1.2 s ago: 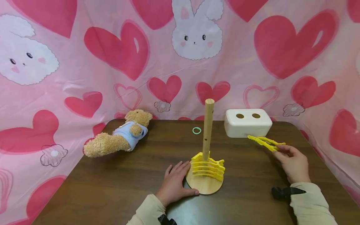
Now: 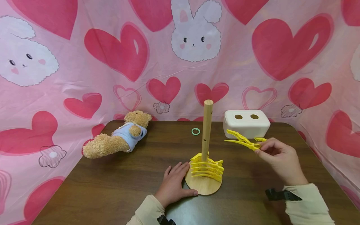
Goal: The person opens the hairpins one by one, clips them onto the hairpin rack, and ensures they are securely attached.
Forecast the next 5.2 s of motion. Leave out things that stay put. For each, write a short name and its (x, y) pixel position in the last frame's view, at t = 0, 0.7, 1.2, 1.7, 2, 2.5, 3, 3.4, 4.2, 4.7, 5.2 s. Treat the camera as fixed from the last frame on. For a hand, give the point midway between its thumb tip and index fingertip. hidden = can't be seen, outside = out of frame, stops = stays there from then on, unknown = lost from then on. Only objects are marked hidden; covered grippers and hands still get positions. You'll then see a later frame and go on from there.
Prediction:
yellow hair clip: (244, 141) (226, 151) (212, 154) (210, 157) stops
yellow hair clip: (263, 140) (263, 140) (263, 140) (263, 140) (263, 140) (263, 140) (263, 140) (263, 140) (263, 140) (263, 140) (271, 142)
right hand: (259, 151) (243, 160) (229, 163) (224, 165) (224, 165) (226, 162) (244, 149) (255, 145) (280, 148) (287, 147) (283, 146)

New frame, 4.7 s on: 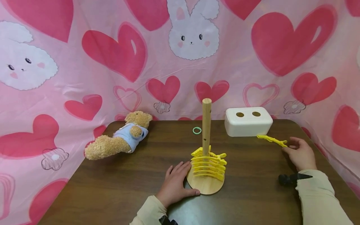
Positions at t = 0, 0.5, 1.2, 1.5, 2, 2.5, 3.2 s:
yellow hair clip: (273, 140) (272, 141) (259, 146) (255, 143) (244, 145) (225, 150) hidden
right hand: (290, 144) (286, 144) (275, 149) (271, 147) (261, 150) (244, 153) unknown

